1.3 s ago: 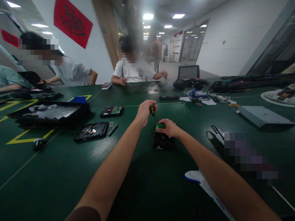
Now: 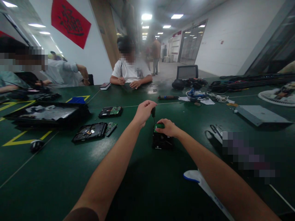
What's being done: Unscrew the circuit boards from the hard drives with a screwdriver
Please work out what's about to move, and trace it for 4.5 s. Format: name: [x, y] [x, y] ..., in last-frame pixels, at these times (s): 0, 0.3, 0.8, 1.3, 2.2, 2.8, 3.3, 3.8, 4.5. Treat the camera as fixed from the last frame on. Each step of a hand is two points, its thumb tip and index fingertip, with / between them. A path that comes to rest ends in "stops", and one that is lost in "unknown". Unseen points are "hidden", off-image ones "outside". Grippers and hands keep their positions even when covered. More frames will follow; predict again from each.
left hand: [156, 103]/[155, 105] [153, 103]/[157, 103] [157, 102]/[153, 106] [155, 102]/[156, 104] [150, 99]/[152, 104] [158, 102]/[154, 107] [156, 104]/[156, 107] [153, 103]/[155, 106] [153, 103]/[157, 107]

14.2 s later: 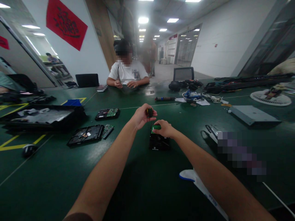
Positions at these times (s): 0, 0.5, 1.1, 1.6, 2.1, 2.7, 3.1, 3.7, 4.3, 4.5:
left hand: [151, 106]/[153, 109] [152, 106]/[153, 108] [153, 106]/[153, 109] [153, 107]/[154, 110] [153, 107]/[154, 110] [155, 109]/[156, 111] [154, 106]/[154, 109] [152, 104]/[153, 105] [157, 110]/[154, 106] [155, 106]/[152, 104]

